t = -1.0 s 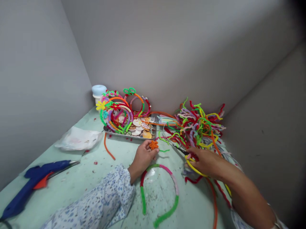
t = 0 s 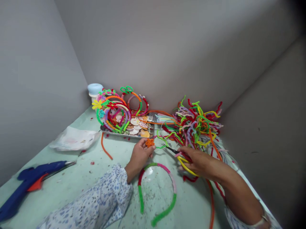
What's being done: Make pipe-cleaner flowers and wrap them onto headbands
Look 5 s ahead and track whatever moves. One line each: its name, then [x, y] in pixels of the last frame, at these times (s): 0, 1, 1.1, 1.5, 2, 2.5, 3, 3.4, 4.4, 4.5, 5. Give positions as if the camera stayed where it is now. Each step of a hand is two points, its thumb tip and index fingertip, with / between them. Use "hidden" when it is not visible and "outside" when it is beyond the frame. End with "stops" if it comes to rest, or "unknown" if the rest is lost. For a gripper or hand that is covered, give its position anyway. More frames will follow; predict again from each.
yellow-handled scissors: [182, 159] [179, 161] [177, 159] [168, 157] [168, 157] [170, 159] [171, 160] [172, 161] [173, 161] [173, 161] [172, 170]
right hand: [181, 166]/[177, 152] [176, 165]/[173, 168] [172, 161]/[172, 167] [163, 157]/[167, 166] [160, 157]/[166, 164] [161, 158]/[166, 164] [161, 159]/[165, 164] [163, 162]/[165, 164] [166, 165]/[168, 162] [168, 164]/[169, 157] [167, 152]/[164, 148]

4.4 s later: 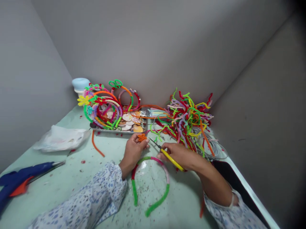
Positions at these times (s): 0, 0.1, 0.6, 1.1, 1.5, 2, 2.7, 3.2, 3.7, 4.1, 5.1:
orange pipe-cleaner flower: [142, 137] [141, 137] [146, 139] [146, 140] [150, 140] stops
yellow-handled scissors: [165, 153] [165, 153] [164, 162] [164, 162] [164, 162] hidden hidden hidden hidden hidden hidden
left hand: [150, 139]/[146, 137] [149, 139]/[145, 137] [153, 143]/[150, 139] [154, 143]/[150, 140] [153, 143]/[153, 139] [154, 144]/[154, 141] [155, 145]/[155, 143] [154, 144]/[154, 142] [154, 144]/[154, 142] [153, 147]/[155, 143] [153, 145]/[153, 141]
right hand: [159, 157]/[161, 155] [161, 156]/[162, 150] [159, 145]/[156, 141] [156, 142]/[154, 145] [158, 140]/[155, 140] [157, 142]/[154, 141] stops

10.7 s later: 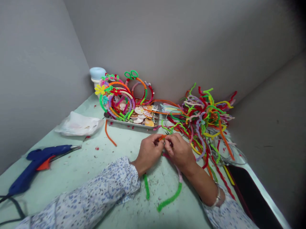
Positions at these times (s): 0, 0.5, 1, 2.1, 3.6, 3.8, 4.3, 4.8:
left hand: [163, 141]/[167, 137] [162, 141]/[167, 137] [162, 141]/[167, 137] [162, 140]/[167, 137] [166, 138]/[163, 135] [165, 138]/[163, 135] [168, 138]/[165, 136] [163, 139]/[165, 135]

